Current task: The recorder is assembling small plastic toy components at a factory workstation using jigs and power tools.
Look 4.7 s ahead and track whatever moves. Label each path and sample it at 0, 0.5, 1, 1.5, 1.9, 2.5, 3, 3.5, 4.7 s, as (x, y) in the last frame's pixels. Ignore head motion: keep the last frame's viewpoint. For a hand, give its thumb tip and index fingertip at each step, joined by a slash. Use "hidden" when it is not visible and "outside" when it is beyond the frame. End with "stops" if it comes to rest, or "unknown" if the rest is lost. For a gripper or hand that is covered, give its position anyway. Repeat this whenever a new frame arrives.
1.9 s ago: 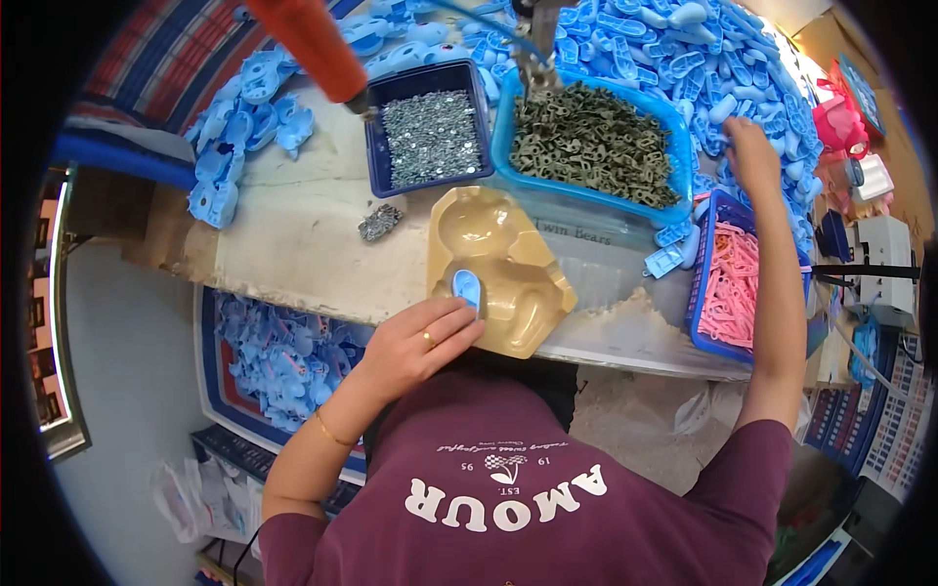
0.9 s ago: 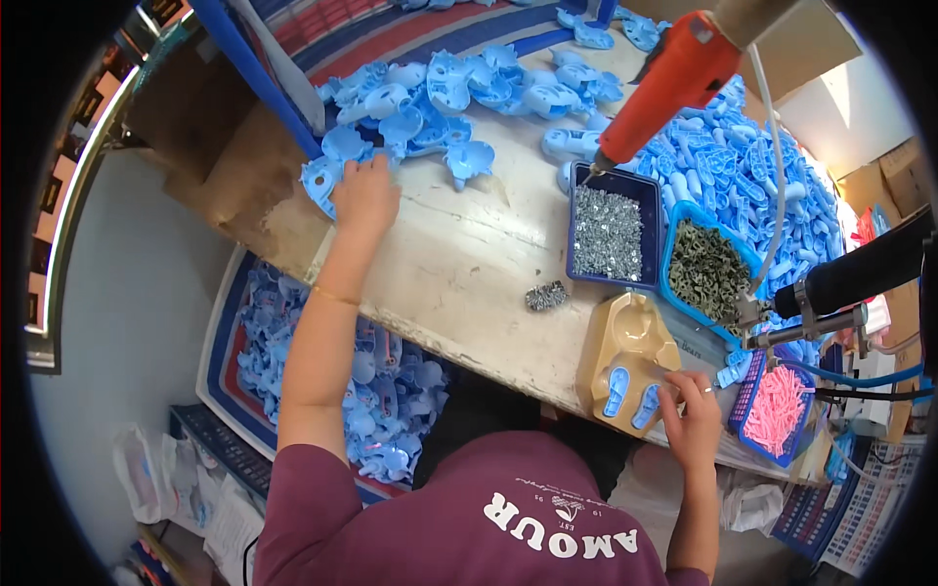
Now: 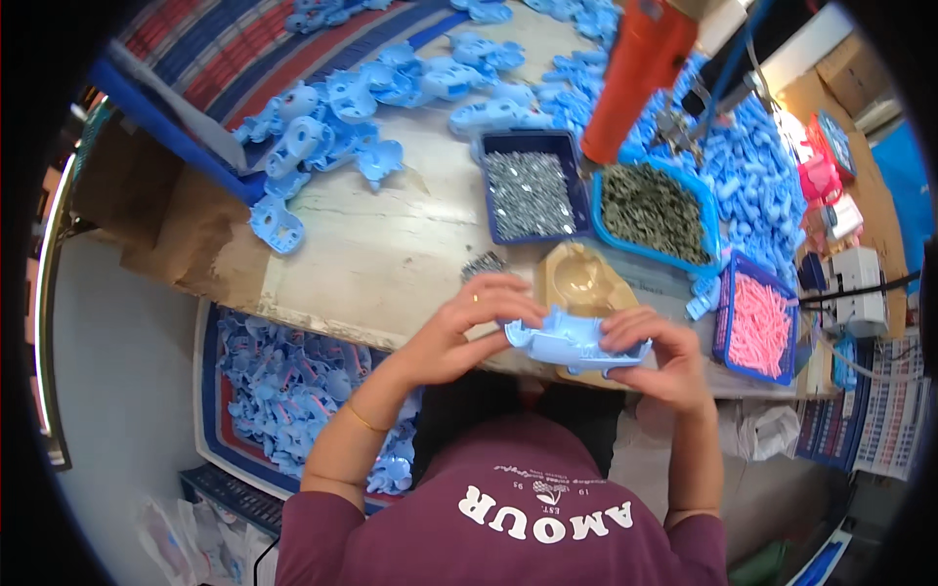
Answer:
blue toy animal body shell: (572, 341) (591, 313) (588, 310) (587, 309) (597, 311) (588, 310) stops
small olive green plastic piece: hidden hidden hidden hidden (661, 256) (623, 322) (611, 325) (604, 336) hidden
pink plastic lever: hidden hidden hidden hidden hidden hidden (616, 334) (605, 338) (574, 324)
left hand: (510, 335)/(528, 316) (561, 349)/(578, 332) (594, 354)/(612, 305) (590, 355)/(607, 307) (617, 326)/(621, 280) (616, 312)/(618, 301) (610, 313)/(614, 309) (601, 321)/(605, 314) (572, 330)/(572, 315)
right hand: (612, 366)/(613, 335) (629, 364)/(631, 330) (621, 356)/(628, 316) (654, 216)/(647, 209) (661, 267)/(660, 252) (733, 304)/(736, 298) (638, 342)/(634, 332) (623, 345)/(619, 331) (581, 329)/(585, 319)

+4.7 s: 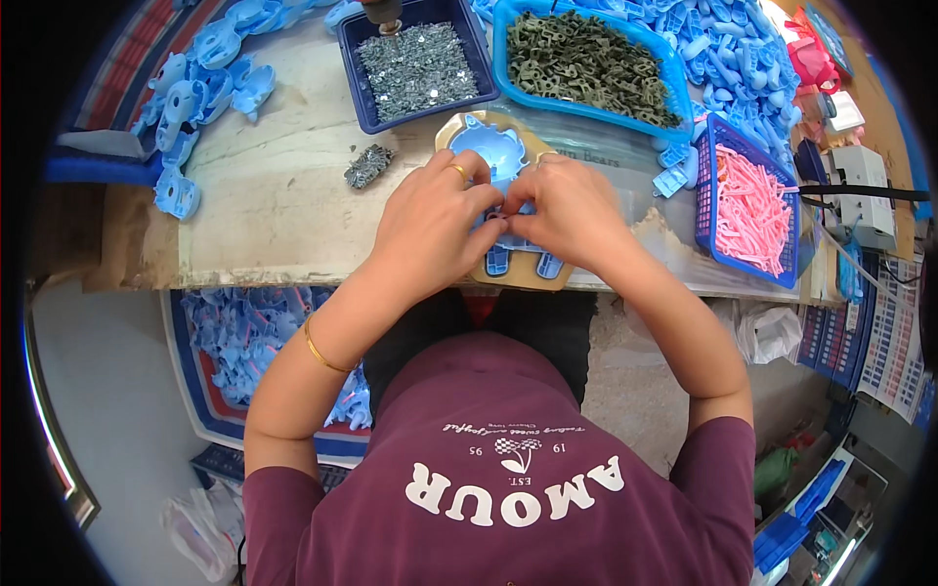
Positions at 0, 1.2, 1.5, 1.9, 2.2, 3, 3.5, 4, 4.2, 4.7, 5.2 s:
pink plastic lever: (506, 217) (531, 217) (539, 216) stops
orange electric screwdriver: (383, 10) (383, 10) (383, 10) (463, 17) (526, 32) (692, 82) (689, 88) (672, 102) (669, 104) (625, 65) outside
left hand: (493, 223)/(491, 204) (499, 218)/(497, 204) (403, 109)/(401, 106) (415, 96)/(399, 93) (421, 81)/(405, 82) (558, 235)/(544, 219) (558, 250)/(556, 205) (539, 249)/(538, 213) (539, 249)/(534, 217) (535, 245)/(530, 178) (510, 249)/(494, 175)
right hand: (512, 221)/(516, 209) (526, 181)/(531, 158) unknown

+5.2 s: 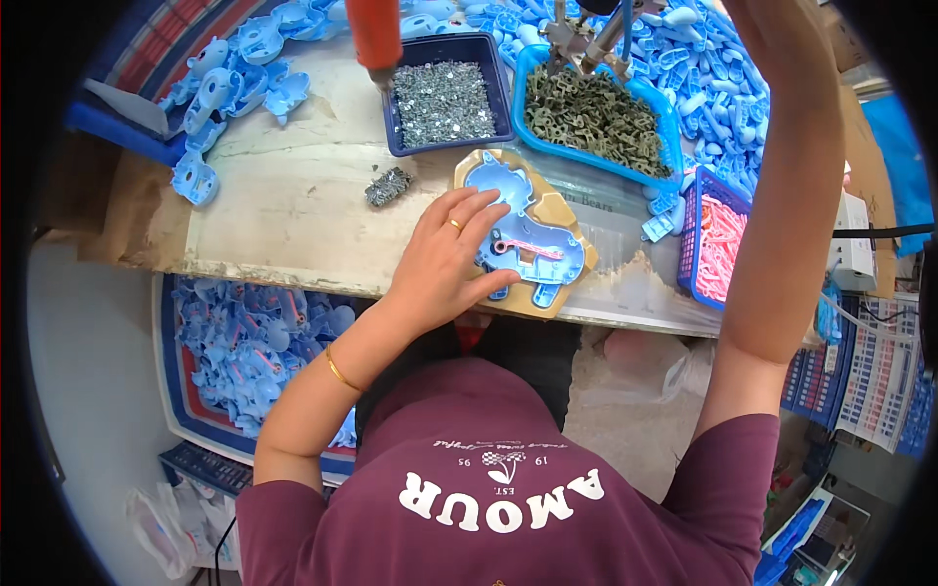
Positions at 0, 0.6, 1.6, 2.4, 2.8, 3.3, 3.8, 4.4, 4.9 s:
small blue toy leg: (545, 294) (545, 294) (357, 362) hidden hidden hidden hidden hidden hidden
blue toy animal body shell: (523, 233) (521, 234) (325, 300) hidden hidden hidden hidden hidden hidden
pink plastic lever: (529, 249) (529, 249) (331, 311) hidden hidden hidden hidden hidden hidden
black auto-feed screwdriver with hoses: (591, 26) (657, 104) (730, 7) stops
small blue toy leg: hidden hidden hidden (691, 143) (598, 236) (521, 241) (504, 242) (494, 244) (495, 256)
left hand: (509, 278)/(502, 209) (511, 284)/(505, 226) (294, 358)/(270, 336) (461, 295)/(494, 249) (565, 291)/(603, 262) (500, 289)/(525, 255) (484, 283)/(506, 252) (474, 291)/(497, 261) (490, 307)/(506, 274)

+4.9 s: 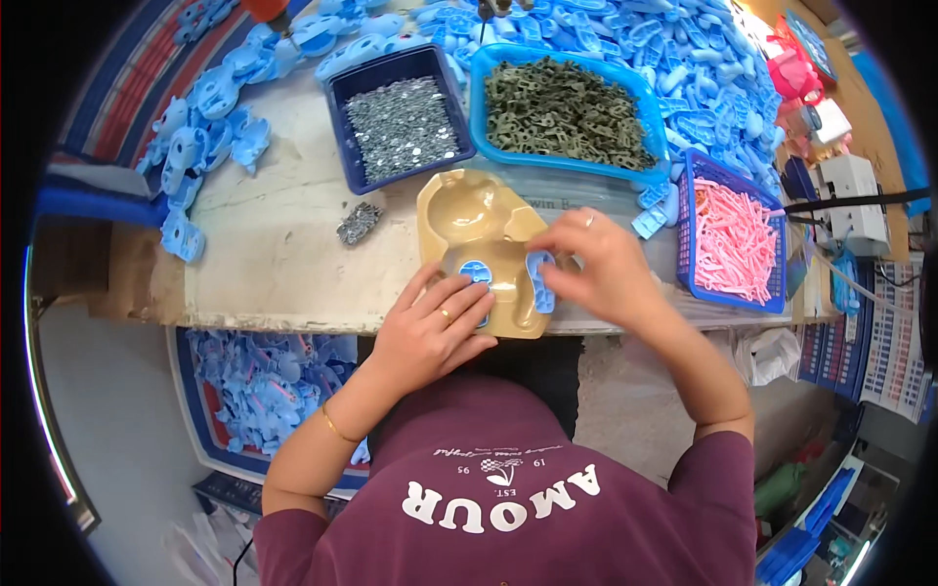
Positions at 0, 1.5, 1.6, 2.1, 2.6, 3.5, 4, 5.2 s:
small blue toy leg: (475, 281) (528, 317) stops
small blue toy leg: (541, 281) (536, 281) (484, 292) (478, 299) (480, 308) stops
blue toy animal body shell: hidden hidden hidden hidden (226, 145) (496, 252) stops
left hand: (478, 331)/(489, 297) (504, 350)/(502, 337) (468, 345)/(467, 337) (215, 148)/(202, 120) (265, 183)/(257, 175) (474, 314)/(473, 256) (501, 305)/(498, 240) (504, 302)/(501, 236)
right hand: (550, 264)/(544, 244) (528, 300)/(529, 259) (487, 302)/(482, 262) (476, 289)/(466, 264) (452, 287)/(448, 272) (552, 271)/(544, 233) (547, 303)/(542, 245) (635, 126)/(626, 123)

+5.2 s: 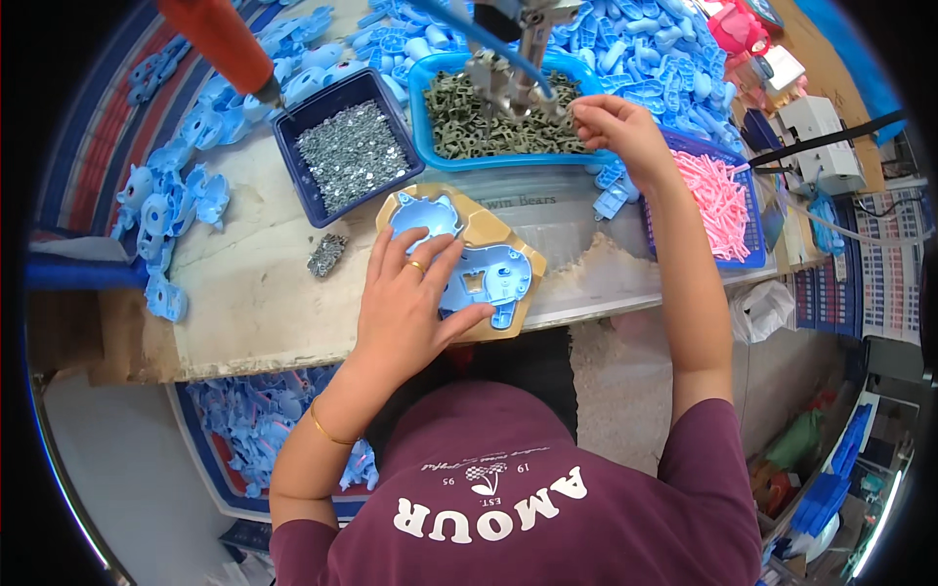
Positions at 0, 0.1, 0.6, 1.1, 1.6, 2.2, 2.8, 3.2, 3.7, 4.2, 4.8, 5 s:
orange electric screwdriver: (220, 41) (220, 41) (220, 41) (220, 41) (220, 41) (220, 41) (220, 41) (220, 41) (220, 41) (220, 41) (244, 81) (278, 78)
small olive green plastic piece: (564, 116) (559, 139) (484, 265) (482, 263) (484, 263) (486, 278) (440, 278) stops
pink plastic lever: hidden hidden hidden (631, 204) (498, 264) (500, 280) (456, 282) (456, 279) (471, 277) (464, 282) stops
left hand: (475, 305)/(459, 241) (487, 294)/(470, 232) (483, 270)/(487, 256) (466, 246)/(474, 244) (479, 248)/(483, 254) (473, 257)/(482, 262) (391, 248)/(398, 234) (449, 318)/(443, 286) (449, 319)/(445, 284) (428, 298)/(429, 268) (359, 179)/(344, 177) (372, 178)/(357, 174)
right hand: (576, 107)/(567, 106) (575, 133)/(565, 132) (668, 214)/(671, 203) (636, 206)/(629, 208) (509, 275)/(516, 262) (513, 288)/(510, 271) (456, 285)/(460, 273) (462, 285)/(464, 276) (502, 281)/(504, 272) (421, 240)/(412, 198) (204, 83)/(231, 35) (241, 81)/(266, 33)

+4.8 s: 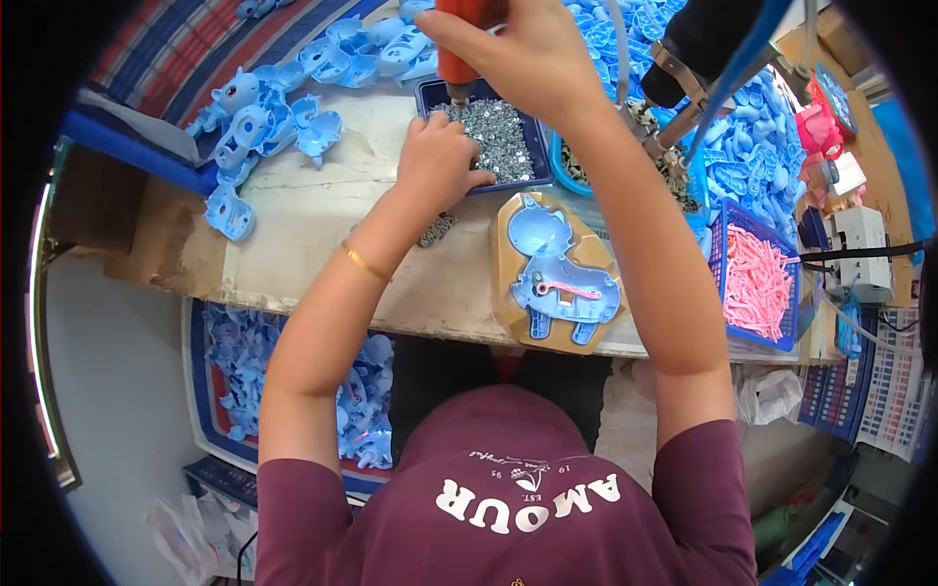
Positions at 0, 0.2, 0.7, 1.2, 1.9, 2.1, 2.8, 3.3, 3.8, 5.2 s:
orange electric screwdriver: (462, 35) (500, 50) (609, 94) (671, 146) (688, 211) (684, 209) (440, 69) stops
black auto-feed screwdriver with hoses: (703, 47) (703, 47) (703, 47) (703, 47) (703, 47) (703, 47) (703, 47) (716, 137) (720, 144) outside
left hand: (477, 169)/(464, 162) (489, 173)/(477, 164) (539, 225)/(537, 214) (568, 284)/(567, 263) (574, 318)/(576, 297) (573, 316)/(575, 295) (529, 318)/(543, 295) (535, 324)/(547, 303) (535, 325)/(545, 305) (579, 308)/(605, 264)
right hand: (422, 14)/outside (465, 33)/(487, 3) (551, 117)/(537, 72) (585, 187)/(571, 148) (623, 231)/(625, 211) (621, 232)/(625, 215) unknown

